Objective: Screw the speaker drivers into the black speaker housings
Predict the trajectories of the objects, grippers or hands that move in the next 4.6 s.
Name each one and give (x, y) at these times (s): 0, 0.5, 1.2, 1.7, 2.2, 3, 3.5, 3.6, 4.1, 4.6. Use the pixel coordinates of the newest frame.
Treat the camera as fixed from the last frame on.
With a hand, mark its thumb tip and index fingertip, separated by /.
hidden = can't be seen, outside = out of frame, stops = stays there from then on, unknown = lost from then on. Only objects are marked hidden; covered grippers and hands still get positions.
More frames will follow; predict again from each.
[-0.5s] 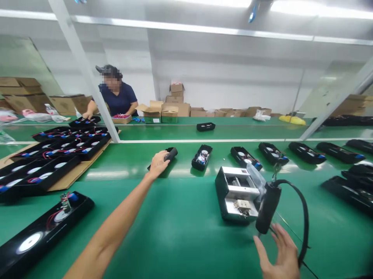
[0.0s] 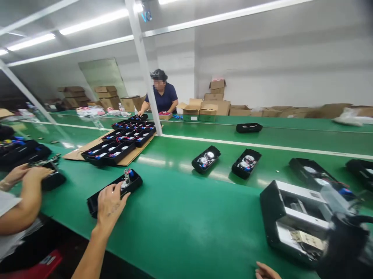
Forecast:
black speaker housing: (115, 192) (155, 209) (224, 245) (223, 245) (225, 246) (227, 239) (225, 231) stops
left hand: (129, 192)/(128, 186) (181, 224)/(183, 206) (183, 225)/(187, 223) (197, 238)/(198, 223) (202, 255)/(215, 236) (211, 251)/(219, 234) (213, 236)/(218, 222) stops

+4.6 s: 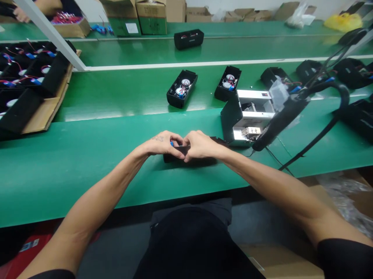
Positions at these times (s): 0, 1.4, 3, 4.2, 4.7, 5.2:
black electric screwdriver: (280, 123) (334, 105) (263, 169) (242, 144) (223, 159) (315, 143)
black speaker housing: (194, 152) (211, 157) (207, 155) (197, 155) (195, 153) (192, 153)
left hand: (184, 158)/(185, 149) (183, 173)/(189, 170) (186, 173)/(194, 172) (190, 170)/(191, 172) (190, 171)/(190, 175) (174, 168)/(176, 166)
right hand: (185, 161)/(186, 153) (287, 105)/(304, 101) (219, 164)/(229, 155) (197, 154)/(206, 139) (185, 169)/(195, 163) (260, 142)/(267, 131)

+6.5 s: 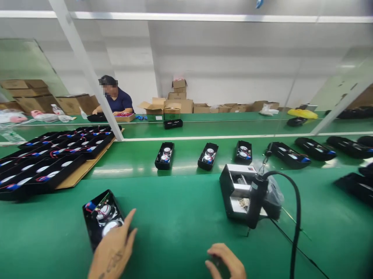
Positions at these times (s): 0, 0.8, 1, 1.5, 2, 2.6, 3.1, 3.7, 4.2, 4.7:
black electric screwdriver: (256, 201) (256, 201) (256, 201) (256, 201) (256, 201) (256, 201) (256, 201) (256, 201) (256, 201) (266, 203)
black speaker housing: (105, 221) (190, 236) (191, 236) (190, 233) (191, 235) (192, 233) (189, 226) (191, 227) (194, 229) (198, 234)
left hand: (132, 226)/(133, 211) (151, 233)/(154, 229) (171, 248)/(172, 236) (178, 236)/(184, 221) (177, 255)/(188, 240) (181, 252)/(187, 244) (186, 240)/(188, 220) (185, 241)/(187, 222) (185, 249)/(186, 231) (179, 250)/(185, 250)
right hand: (209, 258)/(209, 254) (206, 242)/(208, 238) (179, 232)/(180, 229) (201, 246)/(192, 249) (199, 253)/(185, 258) (194, 264)/(192, 262) (186, 239)/(188, 230) (186, 245)/(186, 231) (189, 245)/(183, 236) (247, 205)/(258, 203)

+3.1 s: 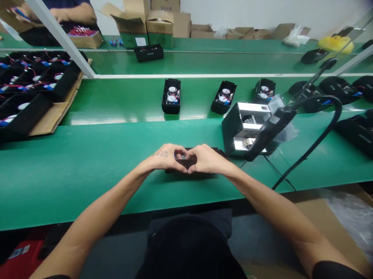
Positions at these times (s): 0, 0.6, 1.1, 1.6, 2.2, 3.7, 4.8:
black electric screwdriver: (270, 133) (270, 133) (270, 133) (275, 139) (318, 118) hidden (254, 158)
black speaker housing: (194, 161) (195, 161) (197, 164) (195, 171) (195, 169) (198, 167) (200, 168)
left hand: (187, 173)/(188, 159) (186, 173)/(187, 160) (186, 178)/(187, 166) (180, 179)/(186, 179) (184, 179)/(188, 176) (192, 179)/(194, 177) (193, 180)/(193, 182)
right hand: (188, 172)/(189, 165) (188, 176)/(187, 166) (191, 176)/(184, 170) (253, 142)/(263, 141) (272, 123)/(282, 118) unknown

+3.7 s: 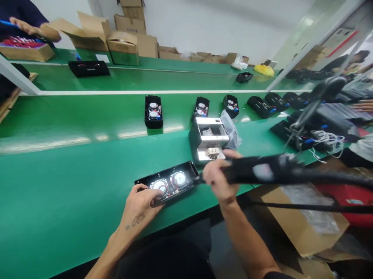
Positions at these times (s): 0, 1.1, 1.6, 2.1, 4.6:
black electric screwdriver: hidden (197, 175) (207, 177) (215, 179) (224, 144)
black speaker housing: (167, 184) (169, 184) (169, 181) (166, 185) (124, 114)
left hand: (161, 198)/(163, 195) (161, 199)/(161, 201) (161, 199)/(163, 202) (156, 203)/(158, 201) (104, 157)/(93, 153)

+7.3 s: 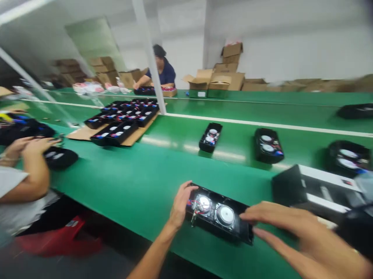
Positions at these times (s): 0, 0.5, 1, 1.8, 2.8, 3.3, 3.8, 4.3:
black speaker housing: (219, 213) (228, 215) (226, 219) (230, 224) (224, 204) (224, 203) (224, 201) (228, 204)
left hand: (187, 190)/(197, 189) (203, 203)/(209, 203) (212, 229)/(212, 209) (207, 225)/(211, 221) (216, 207)/(210, 201) (217, 205)/(209, 197) (218, 204)/(208, 196) (217, 212)/(209, 202)
right hand: (248, 228)/(242, 223) (220, 205)/(215, 200) (227, 227)/(219, 224) (229, 233)/(215, 227) (221, 210)/(219, 200) (220, 208)/(218, 198) (217, 208)/(219, 201) (216, 212)/(215, 203)

